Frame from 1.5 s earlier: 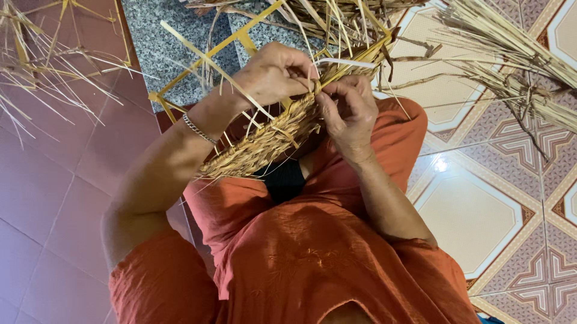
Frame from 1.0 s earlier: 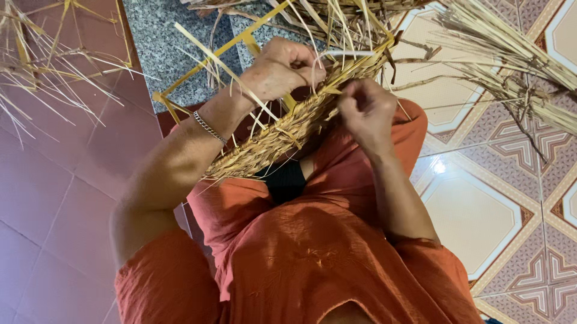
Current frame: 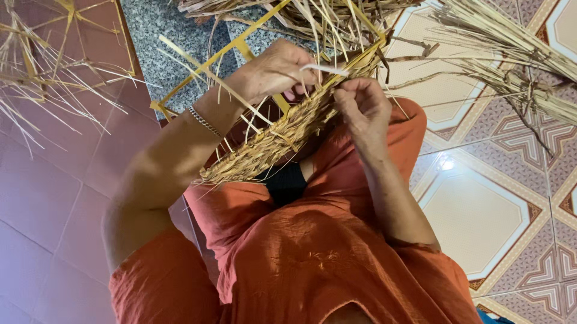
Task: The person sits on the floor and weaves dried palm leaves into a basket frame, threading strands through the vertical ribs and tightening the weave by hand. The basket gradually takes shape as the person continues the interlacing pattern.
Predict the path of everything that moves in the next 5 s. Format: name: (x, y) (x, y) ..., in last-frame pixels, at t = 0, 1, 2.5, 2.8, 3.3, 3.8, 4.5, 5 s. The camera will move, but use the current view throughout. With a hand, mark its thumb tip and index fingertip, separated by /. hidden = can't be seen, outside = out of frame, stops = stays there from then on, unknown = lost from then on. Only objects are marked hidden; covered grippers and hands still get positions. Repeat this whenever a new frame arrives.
long brown dried leaf strand: (431, 76) (431, 76) (444, 109) (450, 107) (491, 109) (477, 124) (416, 123) (414, 125)
left hand: (316, 79)/(316, 80) (322, 87)/(313, 89) (287, 87)/(288, 82) (283, 86)/(283, 82) (280, 89)/(284, 81) (296, 78)/(304, 70) (300, 88)/(302, 84) (304, 88)/(305, 85)
right hand: (341, 91)/(344, 88) (330, 88)/(338, 90) (417, 87)/(416, 74) (433, 86)/(437, 78) (440, 68)/(443, 68) (404, 98)/(409, 97) (329, 97)/(330, 96) (318, 93)/(324, 95)

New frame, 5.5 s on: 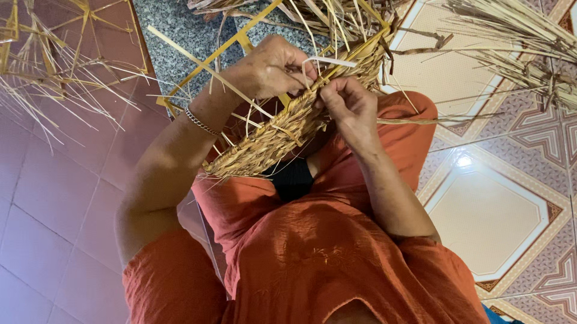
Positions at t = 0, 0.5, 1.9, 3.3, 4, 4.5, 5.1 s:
long brown dried leaf strand: (417, 121) (414, 131) (404, 116) (379, 152) (363, 108) (352, 120) (334, 117)
left hand: (308, 82)/(310, 84) (305, 92)/(309, 90) (330, 81)/(327, 75) (328, 79)/(312, 27) (325, 78)/(332, 65) (323, 82)/(318, 75) (313, 50)/(323, 44)
right hand: (324, 89)/(327, 94) (326, 92)/(329, 101) (367, 108)/(358, 101) (415, 89)/(397, 101) (337, 70)/(334, 85) (340, 79)/(344, 59) (339, 89)/(336, 90)

